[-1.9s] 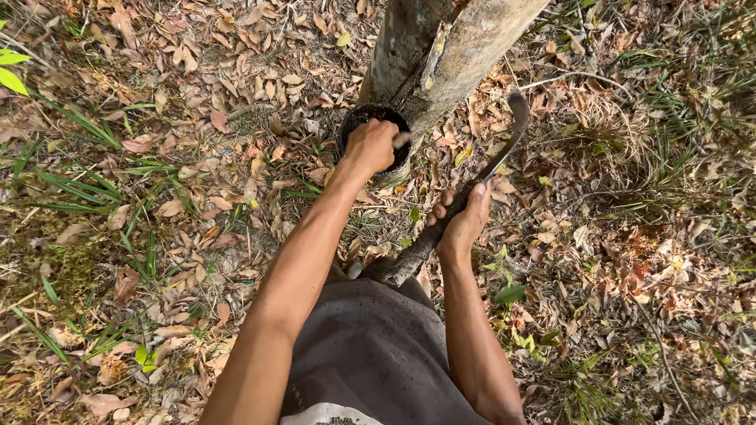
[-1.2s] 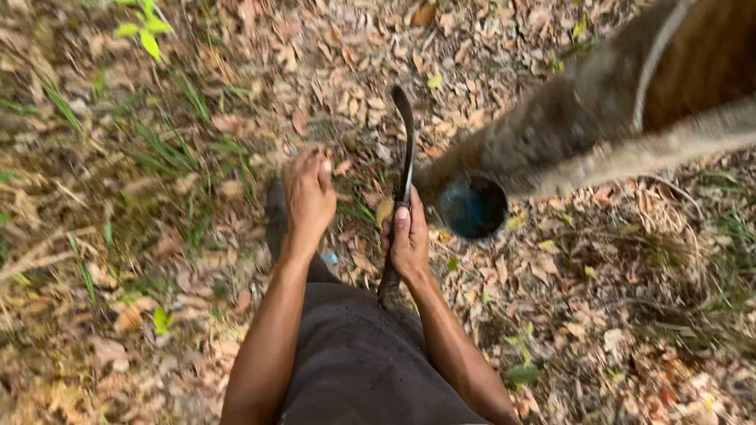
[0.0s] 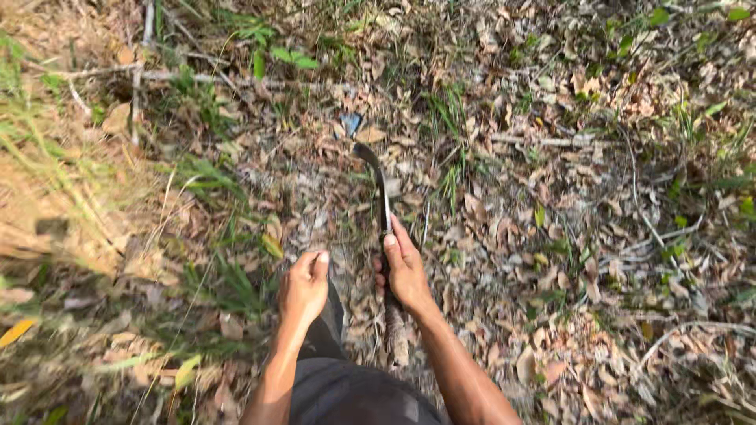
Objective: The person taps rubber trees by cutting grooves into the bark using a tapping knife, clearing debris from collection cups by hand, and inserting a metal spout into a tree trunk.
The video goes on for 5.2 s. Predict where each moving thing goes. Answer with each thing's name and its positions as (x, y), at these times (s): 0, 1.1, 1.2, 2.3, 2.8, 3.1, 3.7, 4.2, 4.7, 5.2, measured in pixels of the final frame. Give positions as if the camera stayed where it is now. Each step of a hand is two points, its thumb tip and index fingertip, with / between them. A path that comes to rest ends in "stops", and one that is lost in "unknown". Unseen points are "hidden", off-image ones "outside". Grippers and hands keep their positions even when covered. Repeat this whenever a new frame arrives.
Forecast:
curved tapping knife: (387, 246) outside outside outside outside outside outside outside outside outside
left hand: (325, 257)/(325, 259) outside outside outside outside outside outside outside outside outside
right hand: (388, 237)/(390, 213) outside outside outside outside outside outside outside outside outside

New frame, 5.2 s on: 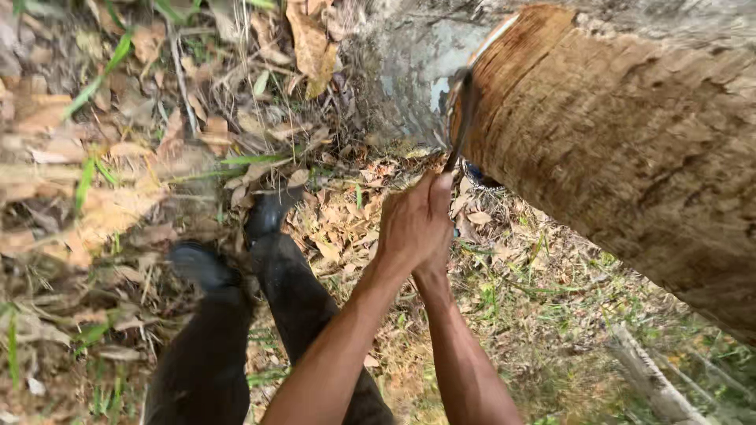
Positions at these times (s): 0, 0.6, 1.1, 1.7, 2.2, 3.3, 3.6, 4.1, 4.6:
curved tapping knife: (444, 179) (463, 182) (473, 167) (479, 180) (500, 175) (519, 145) (522, 130) (542, 115) (554, 90)
left hand: (443, 186)/(441, 187) (459, 206)/(462, 200) (462, 187)/(463, 167) (480, 205)/(487, 193) (499, 204)/(506, 189) (522, 172)/(529, 149) (528, 159)/(531, 134) (551, 150)/(559, 127) (569, 115)/(566, 101)
right hand: (414, 209)/(415, 209) (437, 213)/(439, 210) (437, 194)/(445, 191) (465, 206)/(468, 207) (492, 196)/(496, 191) (521, 163)/(523, 154) (520, 145)/(520, 139) (544, 118)/(545, 112) (557, 94)/(558, 88)

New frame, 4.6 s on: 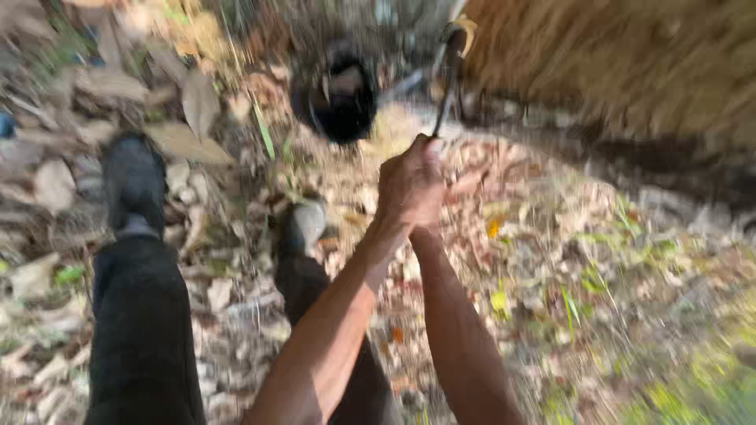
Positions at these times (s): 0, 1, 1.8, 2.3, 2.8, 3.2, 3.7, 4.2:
curved tapping knife: (432, 142) (440, 159) (425, 202) (462, 202) (461, 208) (432, 209) (426, 208) (400, 167)
black and blue collection cup: (334, 97) (334, 97) (334, 97) (334, 97) (334, 97) (334, 97) (353, 102) (334, 151)
left hand: (432, 154)/(429, 155) (438, 168)/(431, 151) (417, 179)/(417, 183) unknown
right hand: (406, 161)/(406, 164) (414, 174)/(415, 176) (412, 218)/(412, 210) (456, 218)/(429, 223) (450, 226)/(424, 232) (424, 224)/(398, 237) (381, 214)/(394, 221) (363, 170)/(373, 169)

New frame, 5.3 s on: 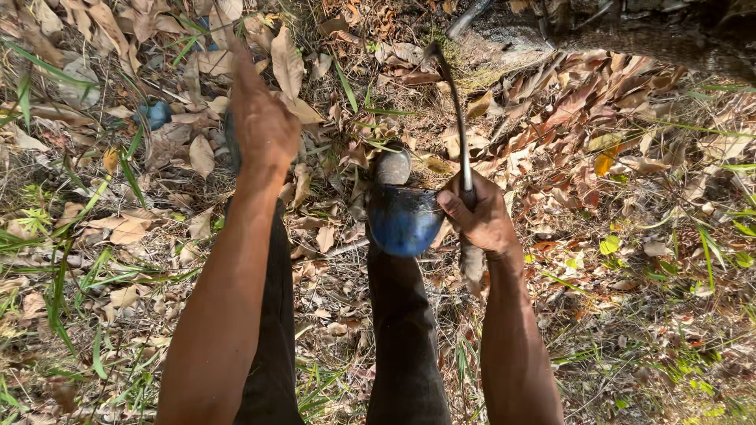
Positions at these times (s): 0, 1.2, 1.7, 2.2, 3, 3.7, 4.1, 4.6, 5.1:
curved tapping knife: (467, 177) (456, 165) (517, 191) (486, 189) hidden hidden hidden hidden hidden
black and blue collection cup: (405, 218) (390, 168) (417, 43) (410, 38) (410, 38) hidden hidden hidden hidden
left hand: (298, 105)/(307, 109) (373, 157)/(366, 123) (384, 45)/(377, 21) (378, 65)/(357, 28) unknown
right hand: (441, 195)/(454, 201) (446, 165)/(445, 165) (465, 185)/(474, 197) (444, 191)/(450, 200) unknown

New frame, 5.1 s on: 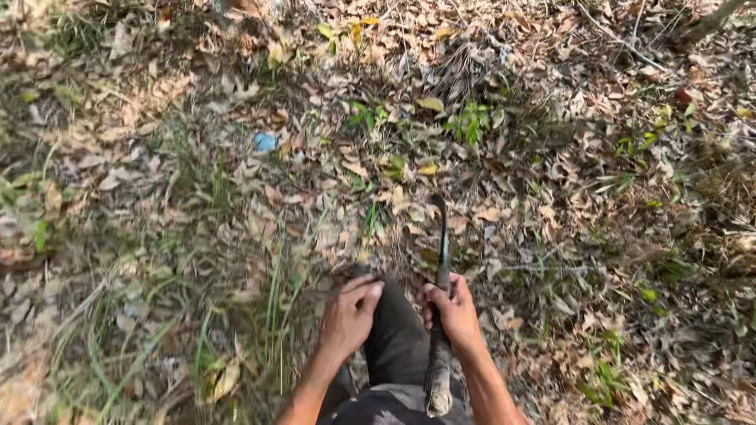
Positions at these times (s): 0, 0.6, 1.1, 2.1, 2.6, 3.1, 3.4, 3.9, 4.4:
curved tapping knife: (442, 295) outside outside outside outside outside outside outside outside
left hand: (370, 285)/(375, 281) outside outside outside outside outside outside outside outside
right hand: (430, 289)/(435, 282) outside outside outside outside outside outside outside outside

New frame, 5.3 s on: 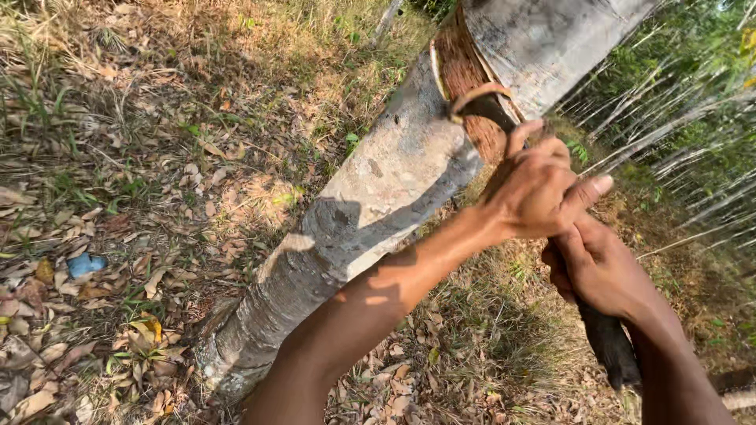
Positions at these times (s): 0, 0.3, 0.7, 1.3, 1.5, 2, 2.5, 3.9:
curved tapping knife: (561, 224) (544, 198) (546, 193) (553, 200) (552, 196) (545, 192) (549, 195) (496, 163)
left hand: (610, 181)/(556, 209) (581, 150)/(535, 165) (584, 159)/(541, 173) (583, 175)/(551, 189) (583, 175)/(554, 184) (574, 177)/(552, 188) (567, 167)/(547, 181) (530, 154)/(506, 159)
right hand: (554, 230)/(540, 245) (543, 192)/(526, 201) (554, 207)/(532, 200) (553, 209)/(539, 220) (547, 205)/(538, 216) (548, 207)/(541, 213) (557, 203)/(546, 209) (497, 171)/(492, 175)

